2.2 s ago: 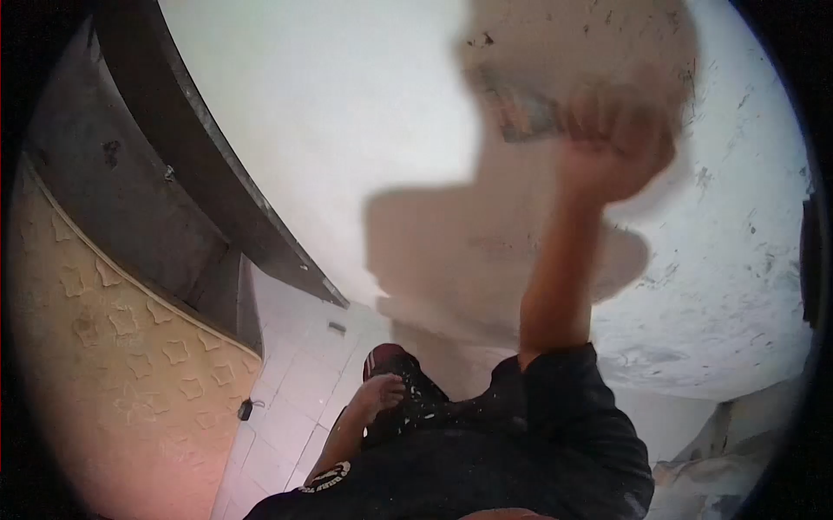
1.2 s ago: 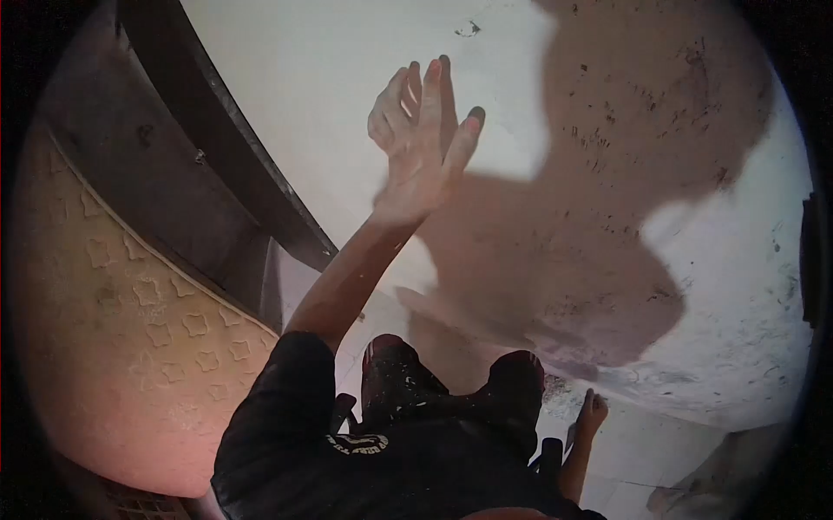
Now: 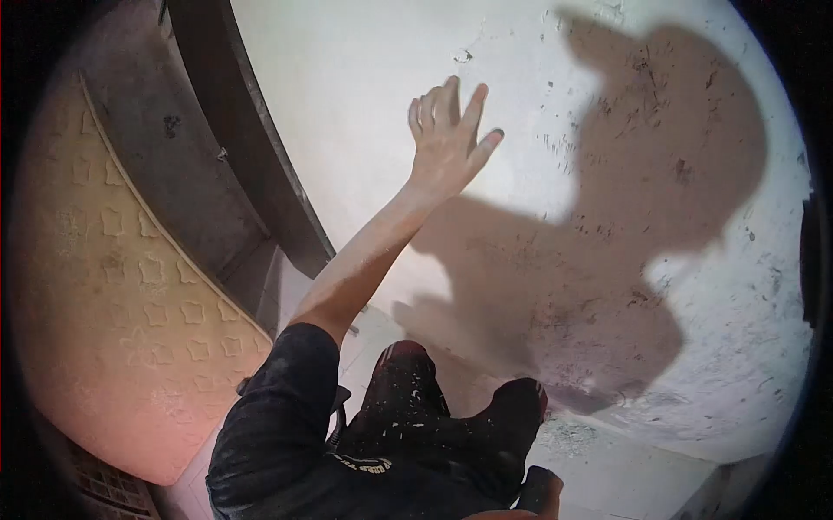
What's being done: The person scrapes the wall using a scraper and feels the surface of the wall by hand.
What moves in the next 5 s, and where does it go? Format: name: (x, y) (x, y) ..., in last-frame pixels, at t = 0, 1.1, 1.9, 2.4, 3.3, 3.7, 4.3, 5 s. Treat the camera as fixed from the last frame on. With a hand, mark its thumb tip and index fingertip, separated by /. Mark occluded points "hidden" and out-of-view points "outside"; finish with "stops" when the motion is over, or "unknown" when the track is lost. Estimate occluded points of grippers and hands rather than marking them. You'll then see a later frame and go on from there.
metal scraper with red label: hidden hidden hidden hidden (574, 503) (490, 380) (447, 385) (555, 149)
left hand: (492, 132)/(464, 90) (475, 130)/(446, 90) (514, 259)/(518, 230) (521, 369)/(523, 332) (479, 363)/(481, 368) (468, 377)/(471, 372) (434, 387)/(442, 399) (366, 337)/(375, 343)
right hand: (537, 475)/(539, 473) (557, 493)/(553, 493) outside (541, 514)/(542, 519) (612, 478)/(602, 487) (551, 373)/(530, 396) (507, 356)/(496, 380) (720, 189)/(663, 230)

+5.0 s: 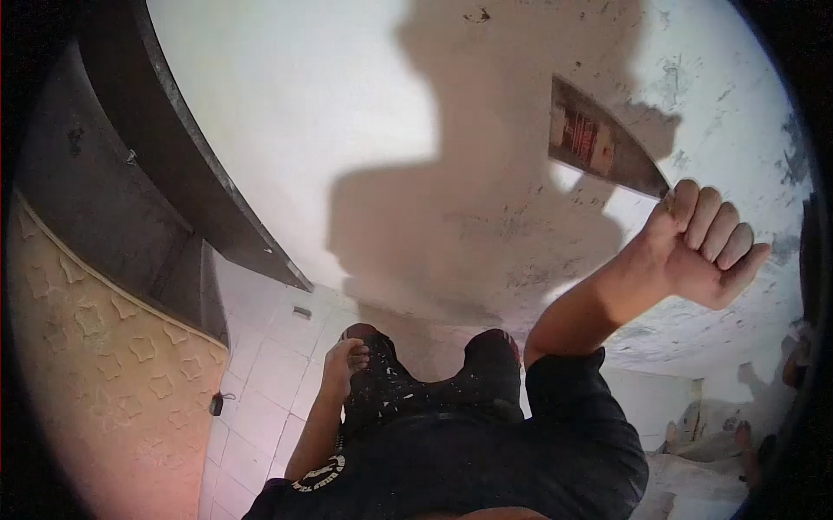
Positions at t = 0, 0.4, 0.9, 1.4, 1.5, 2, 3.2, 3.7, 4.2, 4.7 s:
metal scraper with red label: (614, 152) (551, 109) (541, 106) (524, 110) (523, 127) (552, 143) (519, 121) (533, 108) (510, 104) (508, 88)
left hand: (350, 341)/(360, 345) (346, 348)/(357, 349) (362, 333)/(371, 337) (360, 339)/(370, 342) (360, 341)/(371, 344) (363, 338)/(372, 341) (364, 338)/(373, 342) (366, 337)/(377, 340) (368, 341)/(377, 342) (372, 348)/(381, 350)
right hand: (763, 242)/(722, 264) (696, 149)/(654, 174) (695, 133)/(648, 156) (666, 123)/(630, 149) (668, 145)/(626, 171) (703, 194)/(654, 217) (685, 158)/(636, 177) (698, 131)/(654, 163) (686, 94)/(633, 124) (647, 70)/(629, 97)

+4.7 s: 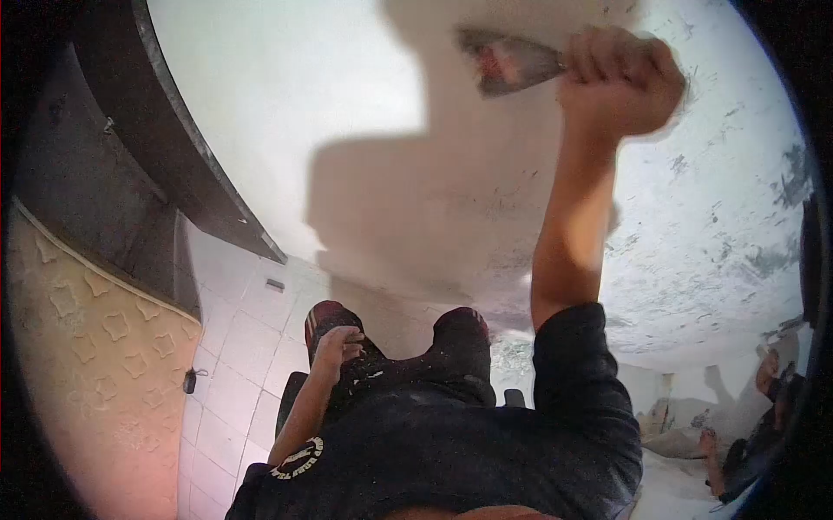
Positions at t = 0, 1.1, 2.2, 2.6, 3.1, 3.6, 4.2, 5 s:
metal scraper with red label: (527, 62) (594, 141) (595, 194) (543, 172) (545, 175) (526, 187) (513, 213) (500, 239)
left hand: (348, 329)/(356, 331) (332, 150)/(349, 146) (397, 93)/(402, 95) (394, 105)/(407, 107) (388, 105)/(403, 104) (394, 107)/(403, 101) (396, 114)/(408, 105) (387, 116)/(402, 107)
right hand: (683, 73)/(661, 96) (699, 217)/(670, 230) (655, 268)/(618, 264) (595, 193)/(575, 181) (626, 230)/(591, 242) (594, 266)/(572, 266) (577, 288)/(559, 286) (536, 327)/(519, 323)

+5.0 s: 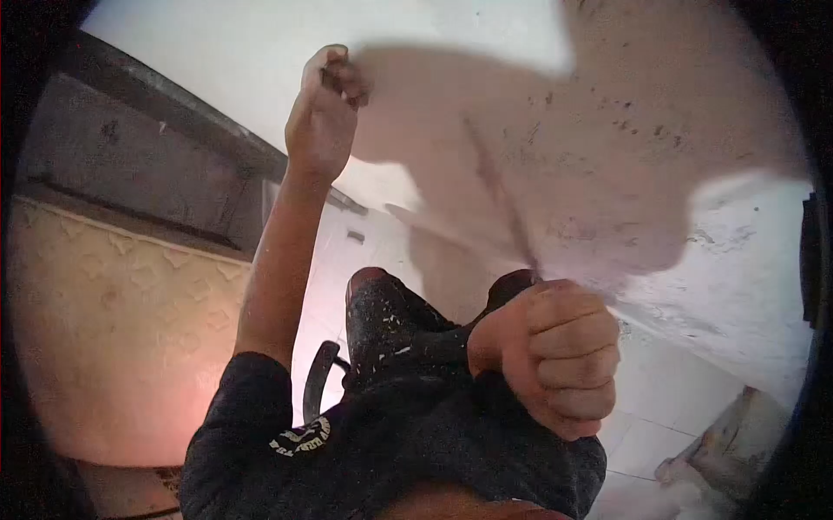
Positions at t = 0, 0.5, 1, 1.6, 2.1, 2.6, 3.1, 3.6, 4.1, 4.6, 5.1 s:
metal scraper with red label: (510, 214) (541, 206) (471, 242) (494, 306) (456, 328) (498, 291) (483, 169) (478, 186) (384, 154) (556, 227) (547, 219)
left hand: (312, 74)/(344, 52) (310, 74)/(343, 51) (333, 79)/(361, 64) (466, 290)/(470, 277) (427, 298)/(438, 295) (411, 280)/(430, 281) (411, 290)/(425, 293) (420, 296)/(435, 300) (419, 296)/(432, 301) (419, 284)/(433, 289) (409, 281)/(422, 284)
right hand: (540, 363)/(520, 350) (554, 241)/(518, 237) (534, 256)/(519, 280) (580, 323)/(550, 340) (483, 351)/(485, 351) (498, 336)/(506, 331) (494, 217)/(508, 217) (492, 234)/(505, 228) (407, 192)/(430, 188) (551, 273)/(566, 264) (547, 274)/(567, 264)

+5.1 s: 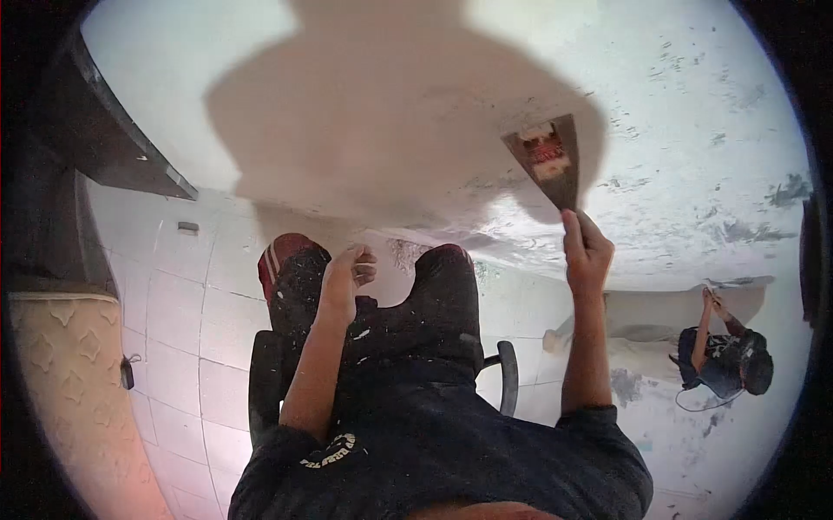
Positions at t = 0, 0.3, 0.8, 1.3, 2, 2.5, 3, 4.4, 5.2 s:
metal scraper with red label: (554, 173) (462, 66) (502, 95) (541, 147) (529, 135) (519, 146) (515, 131) (670, 183) (661, 166)
left hand: (356, 249)/(367, 250) (365, 252)/(377, 253) (357, 252)/(370, 255) (360, 254)/(372, 256) (355, 260)/(364, 263) (343, 263)/(354, 266) (348, 262)/(358, 263) (338, 277)/(349, 277) (363, 266)/(373, 271)
right hand: (567, 211)/(566, 204) (506, 119)/(511, 111) (537, 152)/(540, 145) (560, 195)/(560, 189) (541, 175)/(538, 173) (527, 183)/(530, 177) (531, 176)/(532, 182) (708, 237)/(688, 243) (680, 190)/(650, 192)

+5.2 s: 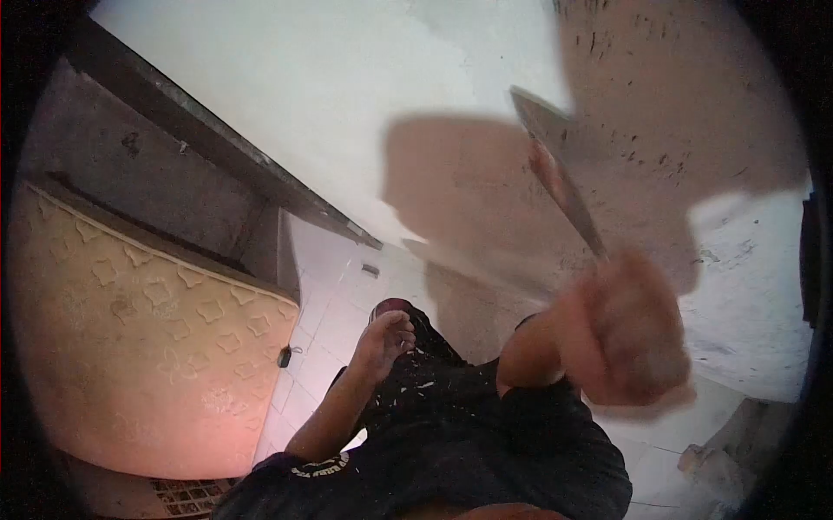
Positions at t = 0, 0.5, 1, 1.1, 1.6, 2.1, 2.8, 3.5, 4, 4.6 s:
metal scraper with red label: (568, 198) (530, 237) (491, 212) (539, 227) (521, 230) (508, 217) (434, 196) (451, 231) (522, 182) (532, 188)
right hand: (632, 228)/(575, 247) (503, 245)/(523, 265) (553, 287)/(512, 272) (537, 232)/(502, 248) (643, 350)/(571, 344) (651, 392)/(563, 364) (536, 239)/(493, 277) (564, 366)/(502, 340) (718, 425)/(620, 397) (707, 401)/(594, 364)

